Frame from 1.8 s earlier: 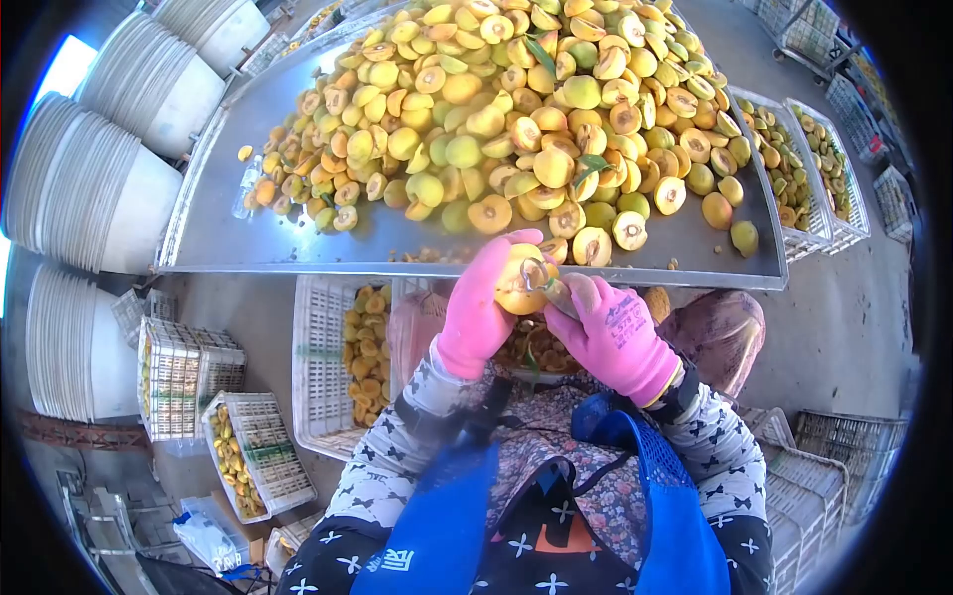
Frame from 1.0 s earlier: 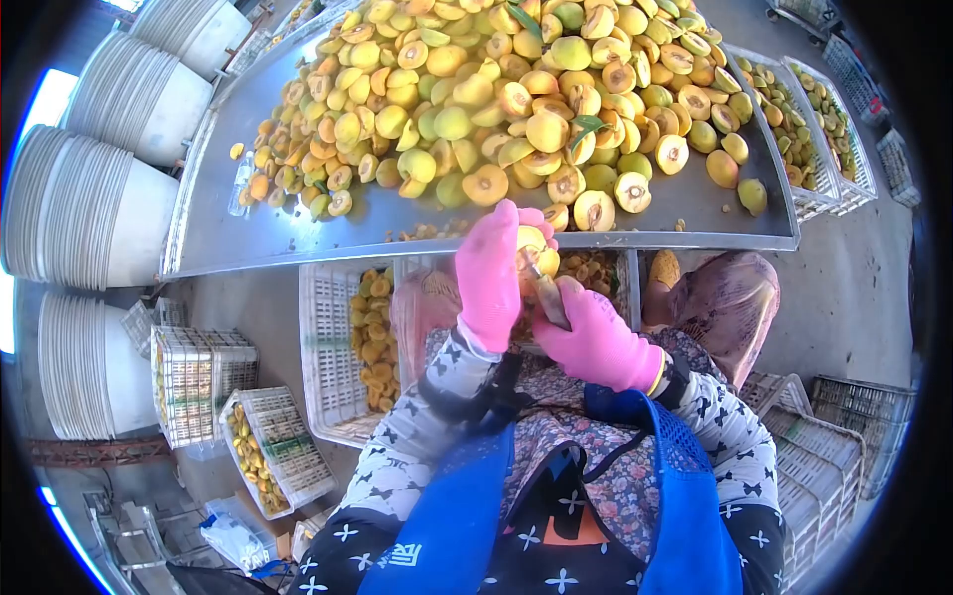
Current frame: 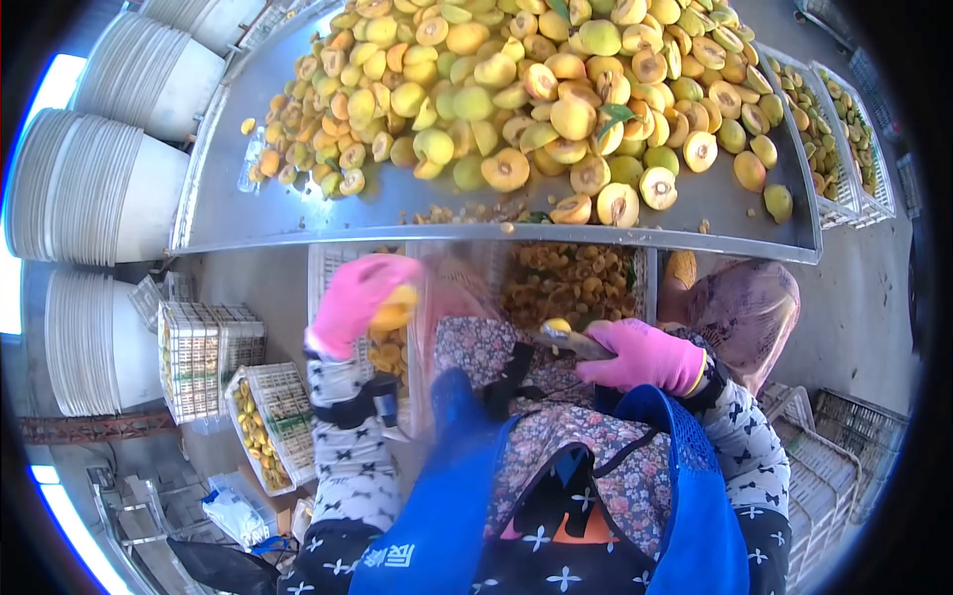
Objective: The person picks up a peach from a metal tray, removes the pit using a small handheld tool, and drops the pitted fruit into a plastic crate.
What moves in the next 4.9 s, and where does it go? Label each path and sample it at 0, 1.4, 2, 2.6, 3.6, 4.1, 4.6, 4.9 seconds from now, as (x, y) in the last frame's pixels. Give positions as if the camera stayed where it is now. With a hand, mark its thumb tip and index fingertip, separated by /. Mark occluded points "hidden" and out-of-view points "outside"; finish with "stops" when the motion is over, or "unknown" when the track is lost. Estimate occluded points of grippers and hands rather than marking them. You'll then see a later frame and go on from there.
small metal pitting tool: (575, 342) (622, 308) (612, 321) (615, 298) (569, 319) (561, 312) (559, 310) (571, 325)
yellow peach half: (505, 170) (497, 235) (570, 301) (538, 271) (558, 283) (554, 271) (553, 265) (565, 288)
left hand: (421, 283)/(422, 256) (493, 231)/(510, 192) (592, 314)/(581, 285) (529, 247)/(551, 229) (531, 231)/(560, 242) (518, 227)/(553, 235) (515, 225)/(553, 231) (550, 225)/(578, 265)
right hand: (587, 373)/(596, 355) (611, 335)/(625, 306) (614, 336)/(627, 326) (611, 323)/(624, 281) (553, 348)/(568, 338) (545, 343)/(562, 328) (543, 342)/(559, 325) (558, 361)/(559, 363)

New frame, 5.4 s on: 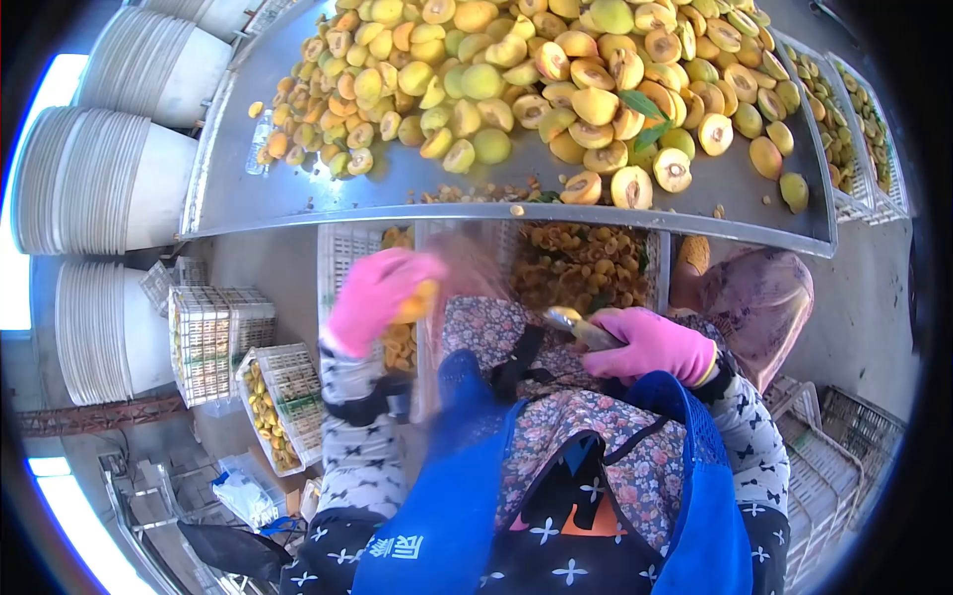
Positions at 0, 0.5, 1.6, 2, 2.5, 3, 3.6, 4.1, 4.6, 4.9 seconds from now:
small metal pitting tool: (587, 330) (665, 280) (602, 252) (581, 275) (593, 293) (690, 251) (700, 179) (691, 176) (629, 245) (658, 258)
yellow peach half: (459, 156) (456, 145) (569, 229) (571, 225) (584, 249) (530, 255) (559, 292) (492, 297) hidden hidden
left hand: (428, 277)/(427, 266) (476, 152)/(459, 166) (578, 204)/(589, 190) (531, 159)/(581, 187) (569, 177)/(604, 237) (536, 215)/(556, 209) (583, 252)/(600, 252) (499, 255)/(522, 248) (364, 228)/(363, 208) (583, 182)/(557, 158)
right hand: (589, 364)/(590, 351) (660, 305)/(665, 286) (595, 283)/(607, 260) (562, 311)/(567, 291) (579, 342)/(580, 339) (703, 268)/(696, 249) (704, 198)/(699, 174) (698, 197)/(697, 170) (622, 261)/(634, 234) (646, 287)/(655, 252)

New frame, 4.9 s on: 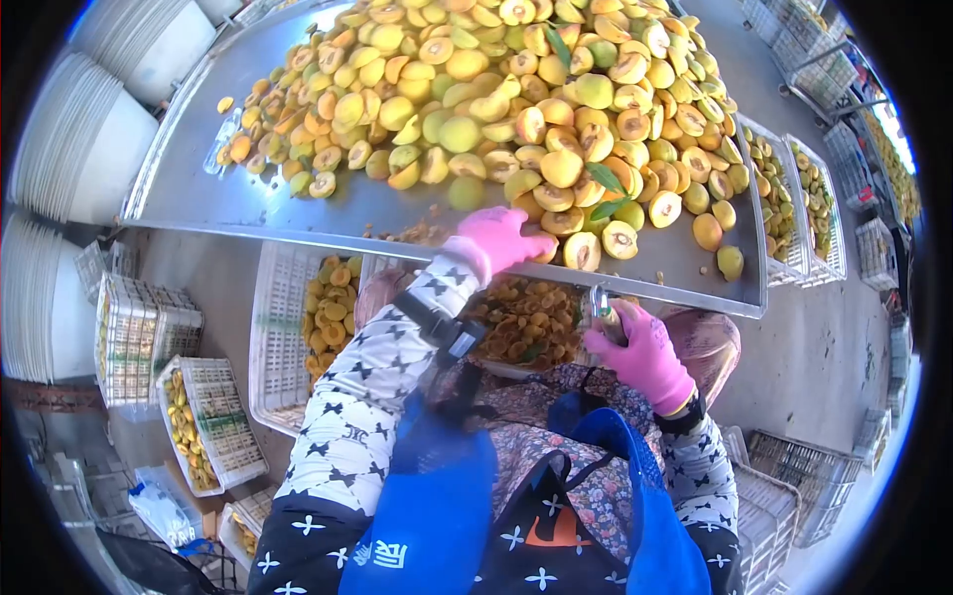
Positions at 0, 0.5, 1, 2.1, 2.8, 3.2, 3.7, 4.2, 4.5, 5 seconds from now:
small metal pitting tool: (605, 315) (613, 304) (570, 313) (550, 346) (546, 350) (558, 350) (554, 351) (541, 355) (531, 360) (552, 316)
orange-yellow peach half: (542, 247) (547, 243) (551, 295) (570, 311) (462, 322) (399, 325) (423, 345) (381, 341) hidden hidden
greenish peach half: (466, 193) (466, 193) (466, 193) (466, 193) (466, 193) (466, 193) (470, 169) (433, 343) (358, 297) (525, 301)
left hand: (541, 242)/(518, 216) (559, 237)/(562, 211) (552, 276)/(563, 253) (570, 246)/(592, 273) (456, 294)/(461, 277) (377, 278)/(372, 256) (480, 186)/(461, 177) (448, 355)/(434, 327) (324, 287)/(357, 263) (514, 274)/(541, 258)
right hand: (592, 340)/(601, 311) (599, 330)/(615, 297) (560, 339)/(577, 301) (532, 379)/(530, 372) (544, 382)/(552, 374) (553, 376)/(556, 363) (552, 376)/(556, 355) (533, 379)/(539, 360) (522, 387)/(529, 359) (545, 337)/(562, 313)

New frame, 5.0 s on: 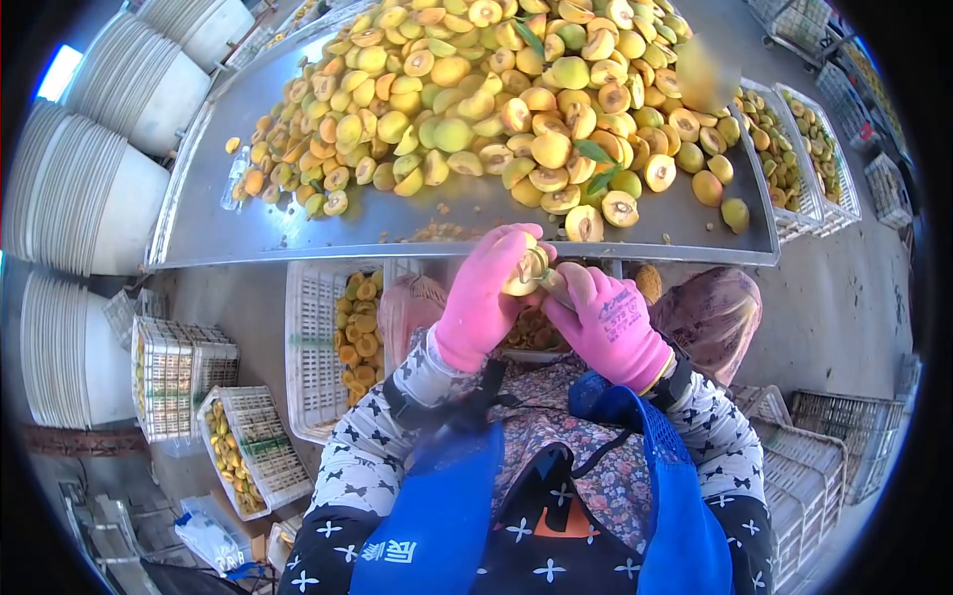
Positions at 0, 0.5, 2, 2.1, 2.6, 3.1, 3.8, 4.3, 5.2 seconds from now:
small metal pitting tool: (554, 283) (544, 292) (530, 305) (533, 309) (533, 316) (568, 333) (604, 273) (593, 294) (549, 295)
greenish peach half: (524, 271) (521, 267) (524, 269) (526, 274) (526, 285) (356, 307) hidden hidden hidden
yellow peach half: (410, 181) (410, 181) (410, 181) (410, 181) (410, 181) (410, 181) (423, 181) (453, 238) (519, 272)
left hand: (508, 244)/(533, 229) (538, 266)/(531, 237) (507, 224)/(534, 246) (523, 229)/(542, 256) (517, 233)/(546, 270) (362, 279)/(369, 269) (431, 185)/(420, 189) (446, 232)/(469, 209) (492, 238)/(525, 236)
right hand: (551, 305)/(563, 279) (545, 318)/(552, 297) (524, 330)/(527, 325) (524, 342)/(526, 338) (526, 355)/(528, 356) (573, 355)/(581, 345) (600, 288)/(613, 264) (591, 307)/(602, 294) (542, 317)/(557, 284)

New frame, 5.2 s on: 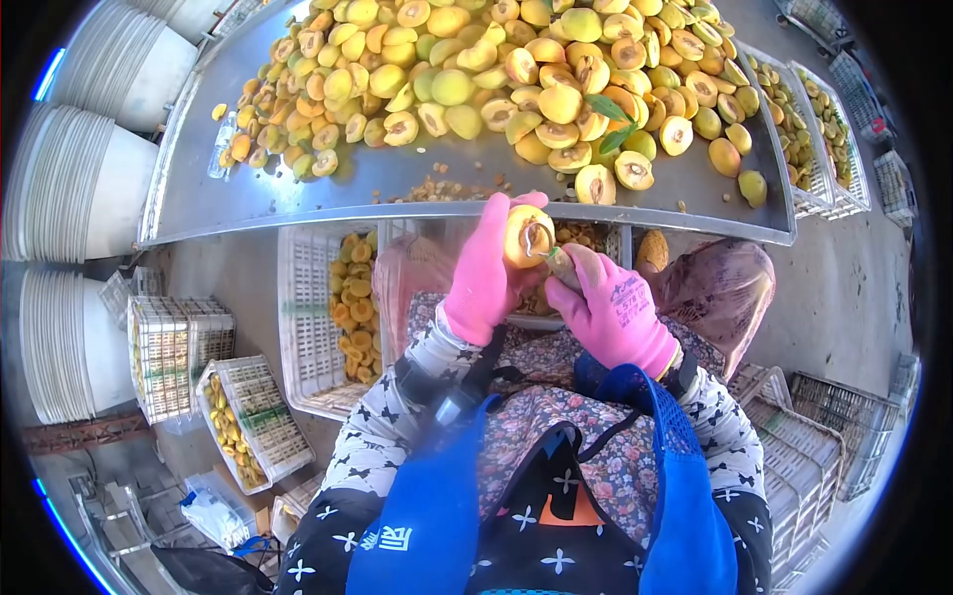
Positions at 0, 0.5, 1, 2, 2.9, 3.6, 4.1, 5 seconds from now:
small metal pitting tool: (560, 263) (561, 266) (555, 279) (543, 283) (552, 314) (562, 295) (593, 296) (680, 205)
left hand: (496, 198)/(534, 197) (516, 212)/(551, 222) (509, 198)/(541, 207) (507, 203)/(535, 217) (548, 210)/(564, 237) (544, 276)/(548, 255) (572, 206)/(557, 200) (621, 189)/(604, 163)
right hand: (552, 288)/(569, 251) (554, 287)/(570, 258) (541, 304)/(555, 283) (532, 314)/(538, 319) (549, 355)/(540, 354) (565, 318)/(567, 292) (591, 306)/(595, 285) (658, 227)/(658, 211)

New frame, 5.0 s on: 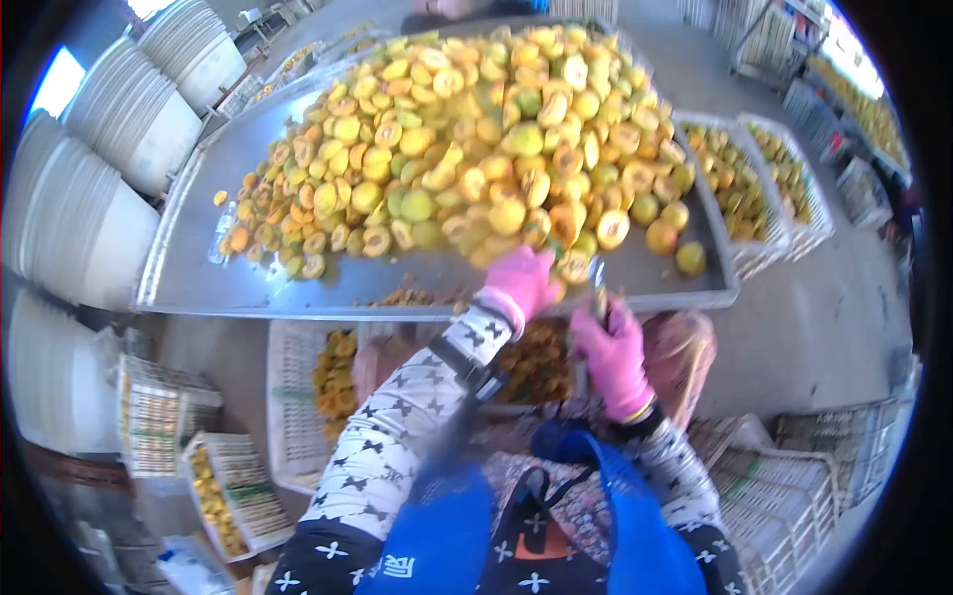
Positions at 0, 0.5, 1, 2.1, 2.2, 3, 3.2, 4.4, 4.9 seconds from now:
small metal pitting tool: (599, 295) (634, 309) (558, 266) (558, 253) (545, 280) (487, 326) (491, 340) (472, 365) (472, 369)
orange-yellow peach half: hidden hidden (514, 268) (527, 259) (517, 276) (454, 320) (466, 325) (468, 334) (463, 336)
sprig of green leaves: hidden hidden hidden (511, 348) (516, 373) hidden hidden hidden hidden
left hand: (557, 286)/(543, 265) (549, 263)/(542, 258) (500, 262)/(503, 258) (490, 364)/(504, 327) (489, 346)/(493, 318) (453, 313)/(453, 285) (442, 305)/(455, 289) (456, 288)/(482, 311) (438, 296)/(473, 313)
right hand: (579, 317)/(581, 302) (616, 327)/(620, 309) (543, 288)/(550, 268) (512, 277)/(533, 252) (511, 286)/(528, 258) (484, 347)/(497, 323) (493, 360)/(500, 342) (466, 396)/(469, 395) (470, 405)/(474, 402)

